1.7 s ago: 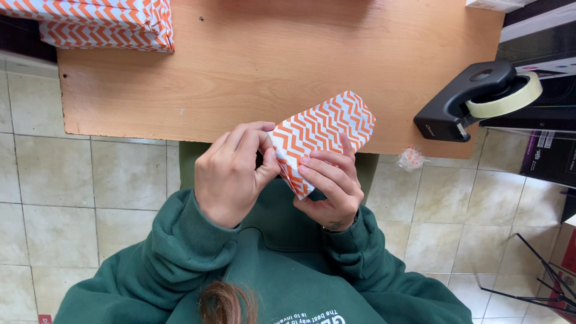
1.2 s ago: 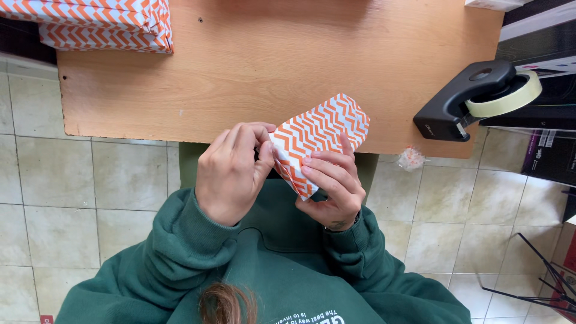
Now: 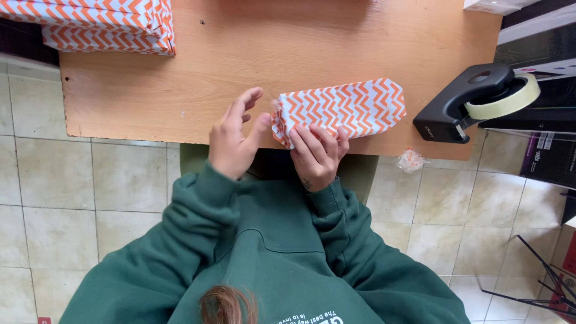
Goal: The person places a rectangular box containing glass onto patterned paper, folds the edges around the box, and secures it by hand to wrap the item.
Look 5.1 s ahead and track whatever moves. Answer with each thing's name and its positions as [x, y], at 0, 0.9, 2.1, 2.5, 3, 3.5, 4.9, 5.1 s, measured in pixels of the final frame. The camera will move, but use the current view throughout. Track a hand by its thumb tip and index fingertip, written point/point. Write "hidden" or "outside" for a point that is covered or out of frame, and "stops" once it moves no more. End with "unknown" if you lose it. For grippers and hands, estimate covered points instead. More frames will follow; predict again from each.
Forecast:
orange chevron wrapping paper: [340, 111] [336, 110] [336, 110] [336, 110] [336, 110] [342, 112] [310, 140] [333, 126]
small piece of clear tape: [273, 101] hidden [311, 167] [348, 174] [397, 159] hidden hidden hidden
left hand: [274, 110]/[263, 88] [276, 111]/[273, 103] [302, 158]/[305, 167] [316, 161]/[314, 151] [334, 156]/[337, 126] [298, 155]/[328, 94] [275, 131]/[252, 108] [286, 128]/[276, 102]
right hand: [293, 140]/[289, 132] [269, 131]/[285, 95] [311, 165]/[302, 171] [384, 155]/[383, 158] [410, 168]/[410, 180] [358, 143]/[410, 104] [374, 145]/[378, 152] [365, 156]/[369, 160]

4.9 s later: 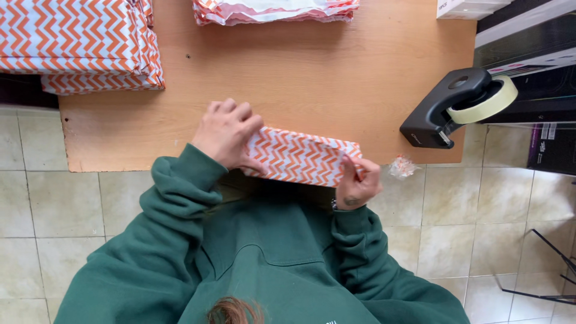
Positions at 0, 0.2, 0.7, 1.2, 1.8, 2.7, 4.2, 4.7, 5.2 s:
orange chevron wrapping paper: [299, 157] [319, 142] [266, 130] [262, 127] [290, 118] [295, 102] [271, 95] [277, 95] [281, 98]
white tempered glass box: hidden hidden [275, 129] [285, 113] [279, 97] [279, 126] [267, 126] stops
left hand: [264, 151]/[240, 131] [271, 149]/[259, 126] [261, 158]/[252, 167] [253, 185]/[245, 138] [292, 185]/[280, 172] [288, 173]/[277, 136] [248, 164]/[226, 129] [241, 147]/[240, 134] [254, 143]/[246, 140]
right hand: [363, 156]/[368, 162] [352, 168]/[358, 172] [304, 175]/[303, 177] [307, 167]/[302, 167] [321, 155]/[326, 145] [300, 169]/[323, 151] [290, 135]/[291, 110] [285, 135]/[291, 111] [282, 139]/[290, 116]

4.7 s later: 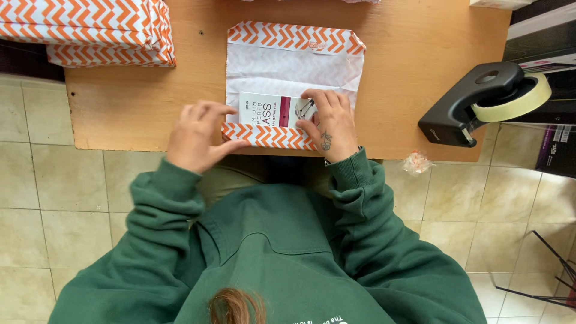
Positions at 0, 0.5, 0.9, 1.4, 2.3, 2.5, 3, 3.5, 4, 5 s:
orange chevron wrapping paper: [292, 81] [296, 84] stops
left hand: [252, 133]/[251, 120] [265, 130]/[256, 126] [269, 124]/[258, 130] [274, 124]/[259, 123] [276, 129]/[268, 131] [279, 132]/[271, 133] [283, 133]/[276, 135] [281, 129]/[277, 134] [272, 139]/[280, 128] [275, 135]/[286, 105]
right hand: [298, 123]/[306, 98] [294, 127]/[305, 104] [293, 129]/[306, 106] [292, 129]/[305, 108] [290, 132]/[305, 111] [290, 131]/[306, 110] [290, 131]/[306, 111] [294, 124]/[298, 115] [287, 134]/[291, 135] [288, 140]/[290, 140]

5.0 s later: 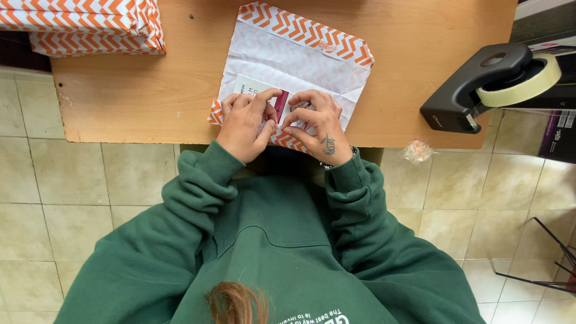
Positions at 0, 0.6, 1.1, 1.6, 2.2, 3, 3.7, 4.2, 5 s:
left hand: [270, 124]/[280, 93] [279, 124]/[278, 119] [273, 124]/[273, 123] [272, 126]/[268, 129] [268, 120]/[264, 119] [274, 127]/[271, 122] [271, 113]/[269, 103] [275, 111]/[269, 80] [275, 124]/[288, 107]
right hand: [283, 130]/[285, 129] [281, 133]/[284, 121] [285, 124]/[289, 113] [285, 126]/[292, 117] [283, 126]/[292, 120] stops

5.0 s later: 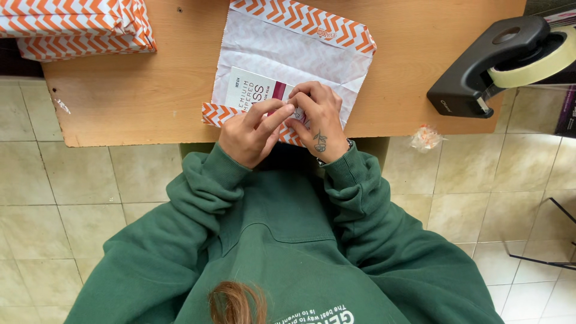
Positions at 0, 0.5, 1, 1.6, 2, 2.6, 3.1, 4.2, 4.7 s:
orange chevron wrapping paper: [290, 68] [290, 69] [290, 68] [283, 82] stops
white tempered glass box: [274, 97] [275, 98] [273, 99] [279, 108] stops
small piece of clear tape: hidden hidden hidden [290, 155] [333, 165] [351, 182] [435, 144] hidden hidden
small strip of clear tape: hidden hidden hidden hidden hidden [343, 150] hidden [372, 163] [419, 142]
left hand: [274, 118]/[285, 99] [267, 108]/[260, 65] [247, 84]/[217, 52] [276, 143]/[271, 109] [326, 158]/[315, 123] [343, 171]/[332, 130] [326, 165]/[321, 131] [346, 153]/[358, 137] [369, 170]/[366, 139]
right hand: [283, 119]/[293, 114] [283, 120]/[292, 115] [288, 122]/[290, 115] [355, 150]/[318, 125] [351, 178]/[329, 159] [356, 195]/[352, 179] [427, 138]/[428, 142] [390, 171]/[373, 158] [427, 139]/[425, 147]

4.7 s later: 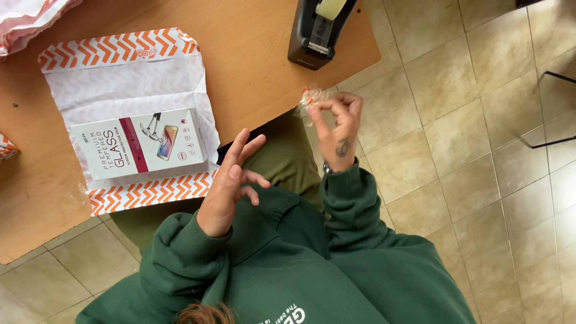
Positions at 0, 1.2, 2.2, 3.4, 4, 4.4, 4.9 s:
orange chevron wrapping paper: [133, 117] [133, 117] [181, 108] [150, 113] outside outside outside
white tempered glass box: [138, 144] [133, 146] outside outside stops
left hand: [236, 167]/[245, 132] [164, 206]/[165, 223] outside [171, 178]/[164, 203] outside [35, 12]/outside [153, 61]/[140, 53]
right hand: [313, 100]/[318, 108] [183, 142]/[186, 117] [216, 139]/[227, 110] [211, 51]/[212, 23] [182, 19]/[202, 13] outside outside

